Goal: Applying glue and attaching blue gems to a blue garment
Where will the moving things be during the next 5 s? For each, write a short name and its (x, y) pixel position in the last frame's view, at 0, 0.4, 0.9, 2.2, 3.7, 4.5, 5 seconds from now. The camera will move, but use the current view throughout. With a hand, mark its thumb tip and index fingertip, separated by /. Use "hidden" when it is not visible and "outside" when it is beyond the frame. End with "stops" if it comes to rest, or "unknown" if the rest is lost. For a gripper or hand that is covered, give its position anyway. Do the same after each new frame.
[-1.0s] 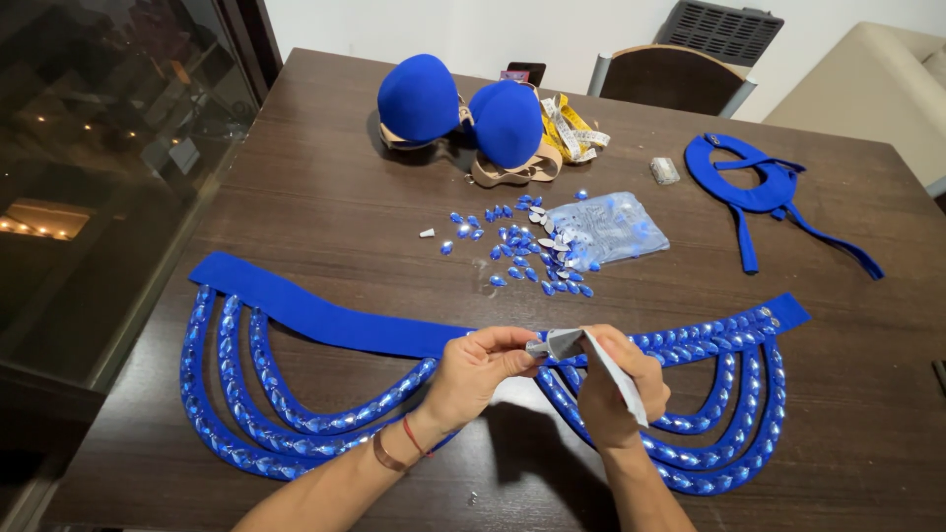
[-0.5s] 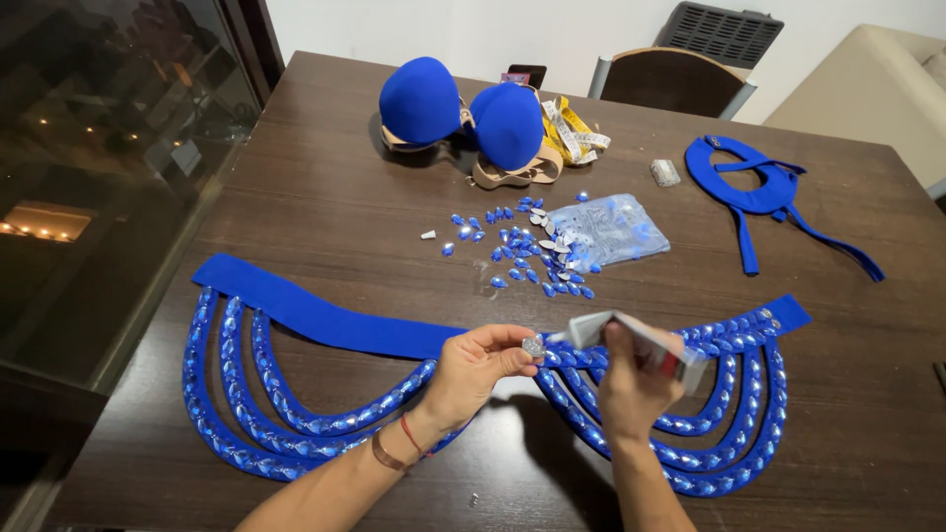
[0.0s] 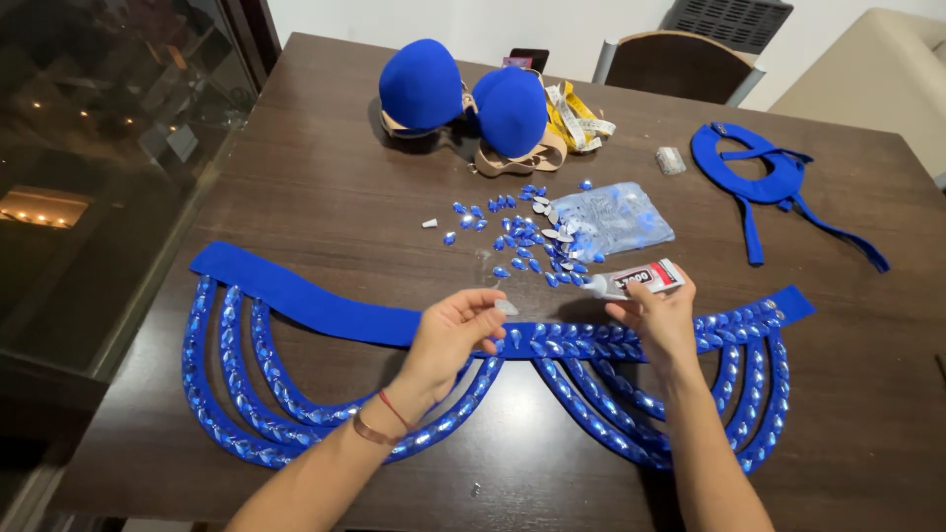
glue tube: (639, 281) (622, 296) (622, 296) (622, 296) (622, 296) (622, 296) (612, 305)
blue teardrop gem with silver back: (506, 307) (480, 287) hidden hidden (463, 327) stops
left hand: (502, 310)/(501, 297) (477, 290)/(474, 278) (512, 325)/(513, 320) (521, 330)/(526, 313) (455, 332)/(465, 314) (463, 332)/(469, 322) (454, 274)/(458, 266)
right hand: (633, 285)/(662, 268) (631, 300)/(680, 288) (528, 341)/(519, 333) (530, 333)/(538, 312) (624, 332)/(639, 302) (647, 308)/(663, 283) (614, 326)/(602, 296)

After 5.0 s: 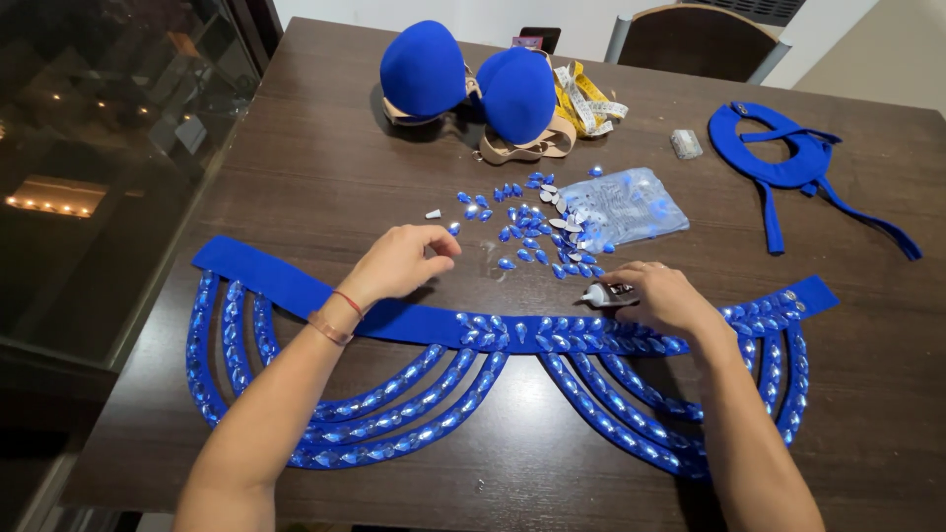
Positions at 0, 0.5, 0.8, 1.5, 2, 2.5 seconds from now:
glue tube: (616, 294) (622, 287) (692, 267) (755, 308) stops
left hand: (451, 265)/(456, 256) (444, 310)/(445, 307) (450, 322)/(450, 314) (452, 313)/(461, 319) (452, 309)/(457, 320) (472, 332)/(454, 332)
right hand: (618, 316)/(606, 285) (614, 309)/(608, 273) (690, 264)/(702, 232) (786, 297)/(787, 288) stops

